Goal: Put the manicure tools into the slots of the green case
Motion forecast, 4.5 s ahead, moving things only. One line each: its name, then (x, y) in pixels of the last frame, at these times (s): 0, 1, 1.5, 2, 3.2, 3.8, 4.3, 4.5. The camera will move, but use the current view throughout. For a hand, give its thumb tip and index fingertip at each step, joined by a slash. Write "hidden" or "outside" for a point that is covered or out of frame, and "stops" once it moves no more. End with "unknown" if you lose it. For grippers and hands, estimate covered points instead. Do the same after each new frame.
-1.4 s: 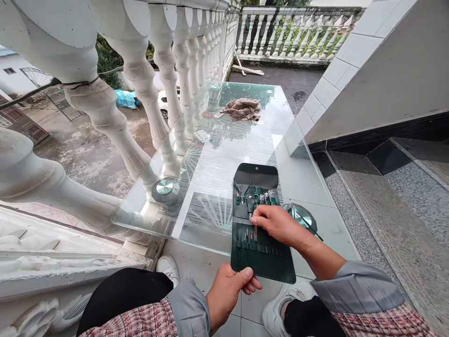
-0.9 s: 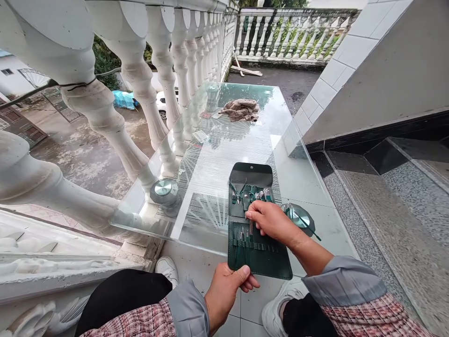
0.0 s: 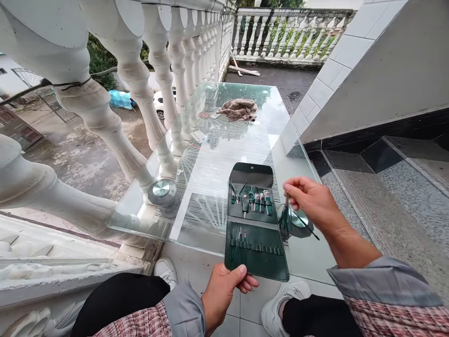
slim green manicure pick: (241, 239) (241, 239) (246, 220) (297, 223) hidden hidden hidden hidden
slim green cuticle tool: (235, 242) (235, 242) (235, 242) (235, 242) (235, 242) (253, 212) (298, 223) hidden
right hand: (282, 188)/(285, 191) (260, 231)/(255, 233) (252, 215)/(255, 221) (293, 207)/(291, 210) (277, 209)/(274, 210) (259, 208)/(262, 214) (291, 209)/(293, 214) (244, 224)/(241, 228)

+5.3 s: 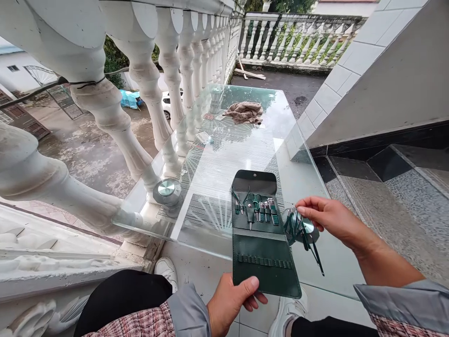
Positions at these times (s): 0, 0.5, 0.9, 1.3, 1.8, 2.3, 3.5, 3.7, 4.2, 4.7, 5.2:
thin green manicure stick: (302, 225) (297, 234) hidden hidden hidden hidden hidden hidden hidden hidden hidden
large green nail clipper: (274, 212) (274, 212) (274, 212) (276, 204) (302, 178) (296, 171) stops
medium green nail clipper: (267, 212) (267, 212) (267, 212) (267, 212) (267, 212) (267, 212) (268, 207) (265, 204) (293, 179) (287, 179) (288, 177)
small slanted nail clipper: (262, 212) (262, 212) (262, 212) (262, 212) (262, 212) (262, 212) (262, 212) (262, 212) (262, 212) (262, 212) (262, 202)
left hand: (260, 280)/(264, 295) (292, 333)/(305, 324) (278, 310)/(276, 255) (272, 309)/(275, 254) (272, 305)/(276, 254) (269, 304)/(275, 254) (271, 301)/(275, 254) stops
right hand: (294, 209)/(296, 210) (289, 220)/(291, 223) (285, 207)/(282, 207) (267, 197)/(268, 200) (302, 170)/(303, 172) (276, 181)/(277, 185) (267, 196)/(264, 198) (264, 199)/(264, 201) (294, 174)/(292, 172) (282, 172)/(283, 175) (267, 188)/(266, 192)

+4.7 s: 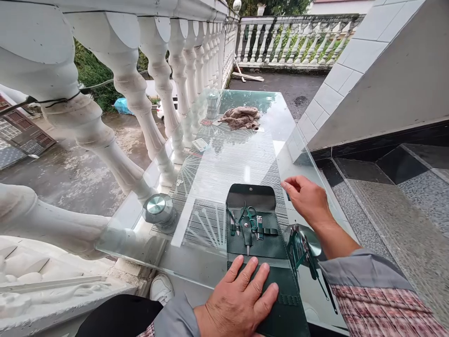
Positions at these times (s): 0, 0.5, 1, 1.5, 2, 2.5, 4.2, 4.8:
small slanted nail clipper: (260, 227) (260, 222) (281, 195) stops
small green scissors: (253, 219) (253, 219) (253, 219) (252, 220) (264, 196) (273, 198) (280, 194) (275, 193)
left hand: outside/(277, 287) outside/(277, 287) outside/(277, 287) outside/(277, 289) outside/(276, 289) outside/(272, 284) stops
right hand: (281, 185)/(283, 188) (266, 205)/(265, 210) (280, 184)/(281, 188) (253, 207)/(251, 211) (273, 188)/(270, 190) (290, 185)/(289, 186) (288, 190)/(282, 190) (270, 190)/(265, 190)

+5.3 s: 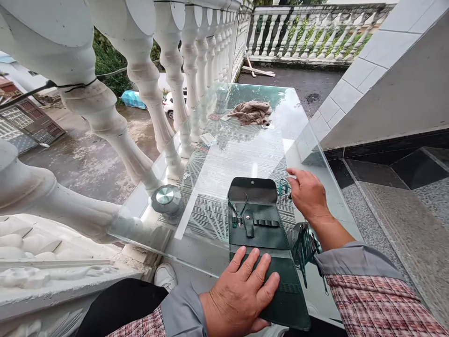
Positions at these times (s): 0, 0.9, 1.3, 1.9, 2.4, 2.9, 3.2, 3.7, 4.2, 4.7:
green manicure case: (260, 249) (260, 249) (260, 249) (260, 249) (242, 243) (239, 246) stops
cuticle nipper: (246, 208) (243, 211) (281, 190) (276, 190) stops
small green tweezers: (234, 215) (234, 215) (234, 215) (226, 231) (279, 194) (271, 193) (267, 193) stops
small steel nail file: hidden (230, 215) (230, 215) (230, 215) (230, 215) (230, 215) (209, 205) (209, 202) (216, 206) (219, 198)
right hand: (289, 178)/(282, 174) (240, 203)/(240, 209) (277, 174)/(278, 178) (235, 234)/(238, 238) (283, 184)/(282, 188) (232, 188)/(233, 191) (216, 204)/(216, 201) (219, 197)/(217, 198) (231, 204)/(224, 204) (226, 198)/(228, 196)

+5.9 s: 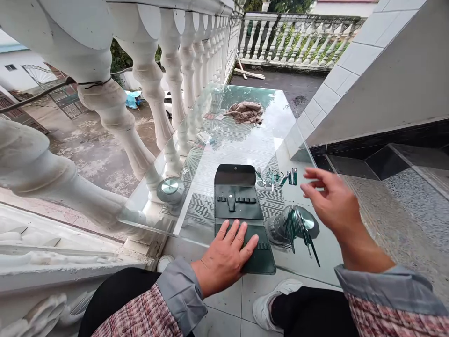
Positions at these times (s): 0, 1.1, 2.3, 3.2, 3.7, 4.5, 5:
green-handled cuticle pusher: hidden (295, 221) (292, 206) (235, 224) (228, 228) (226, 235) (226, 235)
left hand: (249, 269)/(257, 238) (239, 267)/(233, 218) (235, 261)/(229, 219) (233, 260)/(225, 217) (233, 261)/(225, 216) (233, 269)/(225, 216) (234, 265)/(225, 216)
right hand: (302, 184)/(301, 171) (292, 225)/(299, 232) (302, 212)/(299, 210) (238, 211)/(238, 212) (232, 217)/(224, 217) (228, 223)/(221, 223) (226, 223)/(221, 221)

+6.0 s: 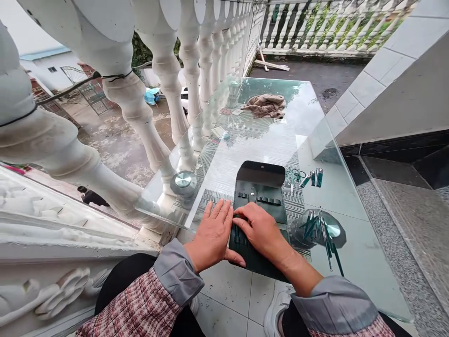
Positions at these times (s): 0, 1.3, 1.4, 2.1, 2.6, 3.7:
green-handled manicure pick: hidden hidden hidden hidden (322, 223) (251, 231)
left hand: (248, 267)/(233, 209) (246, 272)/(236, 211) (246, 259)/(237, 211) (242, 248)/(234, 210) (244, 251)/(237, 210) (239, 262)/(242, 219)
right hand: (237, 217)/(234, 219) (240, 227)/(235, 225) (240, 227)/(235, 226) (331, 204)/(327, 201) (322, 218)/(318, 220) (270, 221)/(265, 231)

